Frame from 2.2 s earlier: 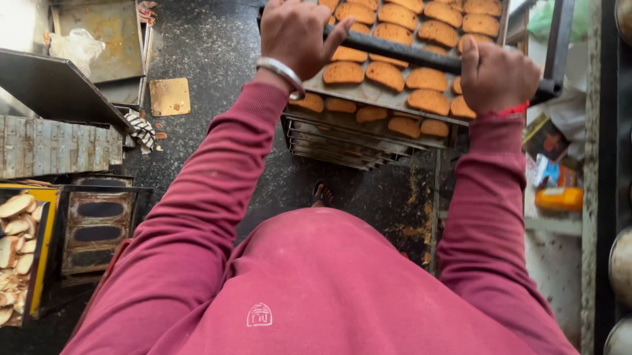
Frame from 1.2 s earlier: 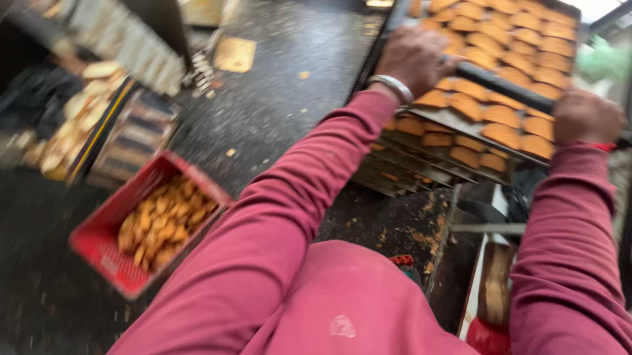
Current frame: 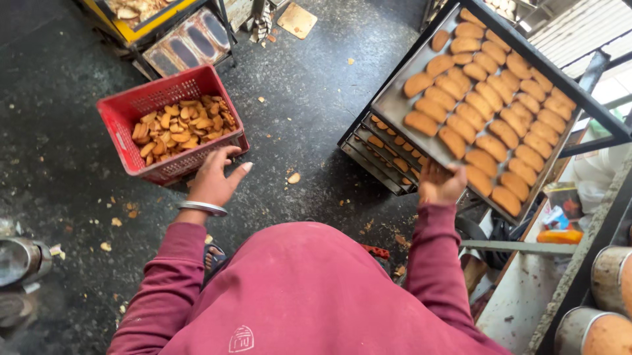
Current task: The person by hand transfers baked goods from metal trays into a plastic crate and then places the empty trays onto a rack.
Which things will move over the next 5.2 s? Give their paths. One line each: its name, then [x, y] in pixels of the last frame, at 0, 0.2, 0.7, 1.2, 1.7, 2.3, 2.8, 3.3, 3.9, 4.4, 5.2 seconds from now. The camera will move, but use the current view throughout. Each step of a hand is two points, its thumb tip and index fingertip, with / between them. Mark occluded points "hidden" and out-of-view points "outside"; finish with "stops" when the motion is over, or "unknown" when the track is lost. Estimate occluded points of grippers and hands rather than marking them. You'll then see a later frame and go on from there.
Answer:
metal baking tray: [479, 111] [453, 161] [317, 159] [211, 107] [196, 117] [191, 121] [193, 128] [218, 131] [331, 156] [483, 139] [559, 59]
left hand: [247, 166]/[236, 149] [246, 174]/[243, 169] [172, 157]/[195, 165] [125, 138]/[126, 148] [127, 139]/[133, 155] [121, 140]/[127, 148] [113, 137]/[125, 139] [139, 116]/[138, 121] [272, 102]/[274, 96] [401, 80]/[406, 60] [469, 32]/[453, 28]
right hand: [451, 163]/[450, 154] [412, 218]/[416, 197] [283, 224]/[280, 206] [262, 67]/[243, 86] [229, 74]/[233, 83] [214, 77]/[217, 76] [226, 86]/[233, 92] [257, 115]/[262, 115] [373, 211]/[378, 207] [543, 220]/[548, 210] [625, 64]/[596, 66]

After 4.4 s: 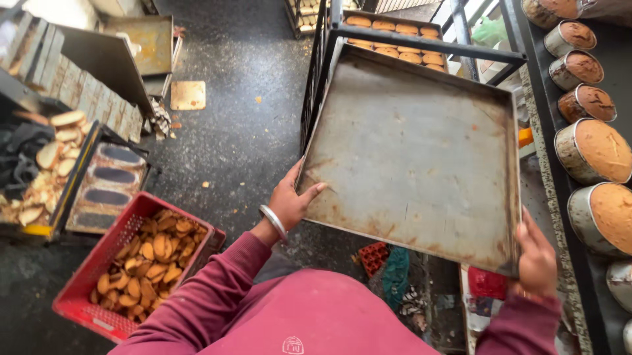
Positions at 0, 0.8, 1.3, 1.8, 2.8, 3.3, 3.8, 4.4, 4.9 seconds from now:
metal baking tray: [415, 155] [417, 48] [392, 23] stops
metal baking tray: [395, 39] [395, 39] [395, 39] [411, 56] [426, 141] [262, 229] [164, 286] [112, 260] [116, 263]
left hand: [324, 188]/[312, 159] [343, 83]/[324, 81] [349, 102]/[326, 99] [346, 143]/[324, 143] [342, 171]/[334, 183] [215, 285]/[217, 297] outside/[166, 354] [112, 333]/[130, 327] [109, 326]/[125, 319]
right hand: [522, 226]/[517, 208] [483, 47]/[458, 50] [428, 91]/[417, 100] [416, 90]/[411, 90] [478, 169]/[468, 185] [352, 192]/[355, 206] [236, 208]/[239, 205] [174, 198]/[182, 205] [180, 195]/[187, 203]

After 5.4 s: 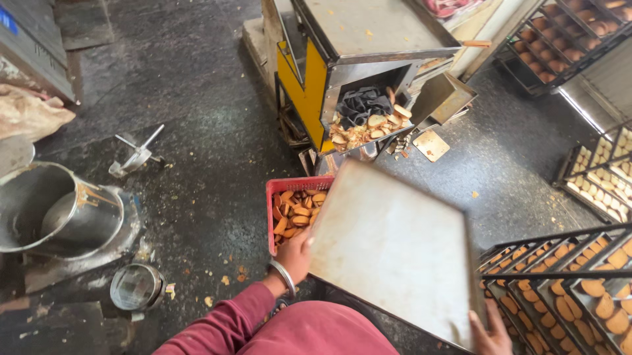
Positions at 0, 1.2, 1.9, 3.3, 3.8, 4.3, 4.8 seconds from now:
metal baking tray: [395, 251] outside hidden hidden hidden hidden hidden
metal baking tray: outside outside outside [599, 308] [567, 349] outside [350, 244]
left hand: [311, 237]/[311, 224] [318, 135]/[325, 122] [378, 244]/[389, 239] [411, 339]/[410, 331] [416, 325]/[417, 323] [414, 326]/[392, 336] [280, 271]/[273, 274]
right hand: [474, 302]/[479, 288] [405, 126]/[385, 130] [455, 321]/[448, 309] [620, 343]/[604, 332] outside outside [492, 325]/[435, 296]

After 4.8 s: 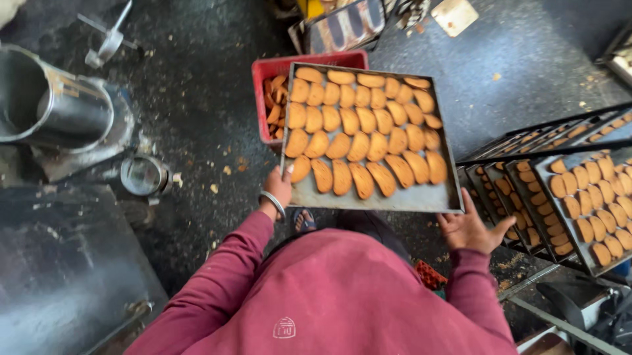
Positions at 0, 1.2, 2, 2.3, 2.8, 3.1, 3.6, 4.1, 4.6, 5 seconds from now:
metal baking tray: [365, 138] [333, 121] [331, 123] [346, 150] [424, 219] [560, 274] outside outside outside outside
left hand: [291, 166]/[284, 170] [275, 140]/[274, 148] [263, 133]/[267, 136] [286, 127]/[285, 134] [368, 164]/[373, 160] [488, 201]/[493, 189] [580, 190]/[568, 184] outside/[626, 147] [588, 134]/[564, 157] [572, 146]/[556, 164]
right hand: [513, 215]/[454, 189] [395, 115]/[391, 114] [405, 141]/[402, 136] [410, 181]/[409, 173] [459, 299]/[466, 292] outside outside outside [576, 233]/[565, 227] outside

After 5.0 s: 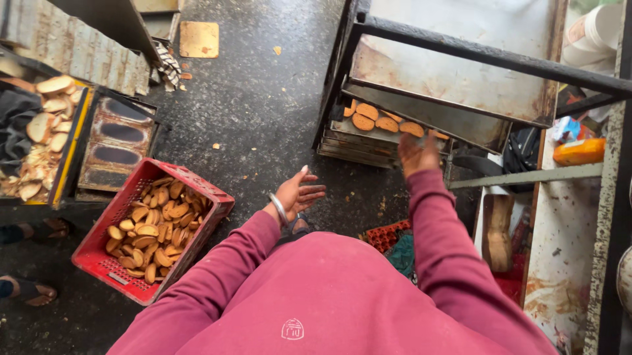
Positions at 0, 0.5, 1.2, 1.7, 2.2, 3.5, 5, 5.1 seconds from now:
metal baking tray: [434, 113] [428, 124] [442, 111] [427, 116] [419, 100] stops
metal baking tray: [390, 123] [390, 123] [390, 123] [390, 123] [375, 131] [394, 127] [401, 123] [399, 124]
left hand: [304, 168]/[317, 177] [280, 177]/[294, 182] [330, 172]/[337, 176] [316, 208]/[325, 209] [289, 250]/[299, 248] [303, 191]/[311, 195] [308, 187]/[317, 193] [307, 199]/[315, 204]
right hand: [436, 134]/[425, 138] [440, 151]/[435, 147] [449, 133]/[426, 135] [432, 138]/[421, 138] [440, 130]/[422, 130] [434, 118]/[427, 114] [409, 128]/[400, 138] [416, 123]/[403, 138]

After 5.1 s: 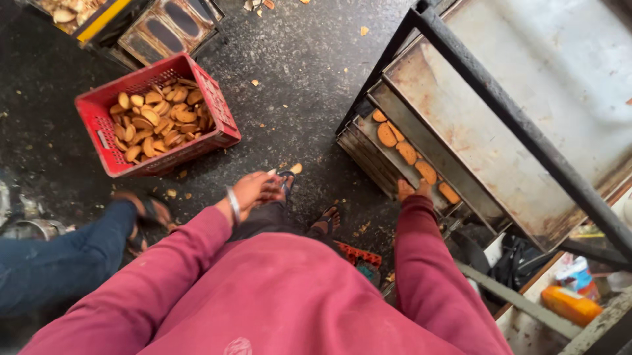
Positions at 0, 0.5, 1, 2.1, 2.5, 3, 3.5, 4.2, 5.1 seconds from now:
metal baking tray: [413, 161] [440, 161] [345, 209] [35, 182] outside outside outside outside [60, 218]
left hand: [271, 171]/[277, 181] [290, 183]/[293, 193] [295, 168]/[278, 175] [108, 198]/[109, 211] [16, 167]/[33, 159] [26, 172]/[39, 172] [29, 178]/[39, 177] [35, 187]/[46, 189] [140, 185]/[149, 178]
right hand: [424, 169]/[405, 175] [404, 185]/[404, 182] [332, 273]/[328, 267] [266, 182]/[271, 189] [180, 131]/[187, 124] [158, 121]/[166, 121] [159, 129]/[165, 138] [167, 150]/[172, 162] [275, 203]/[277, 197]

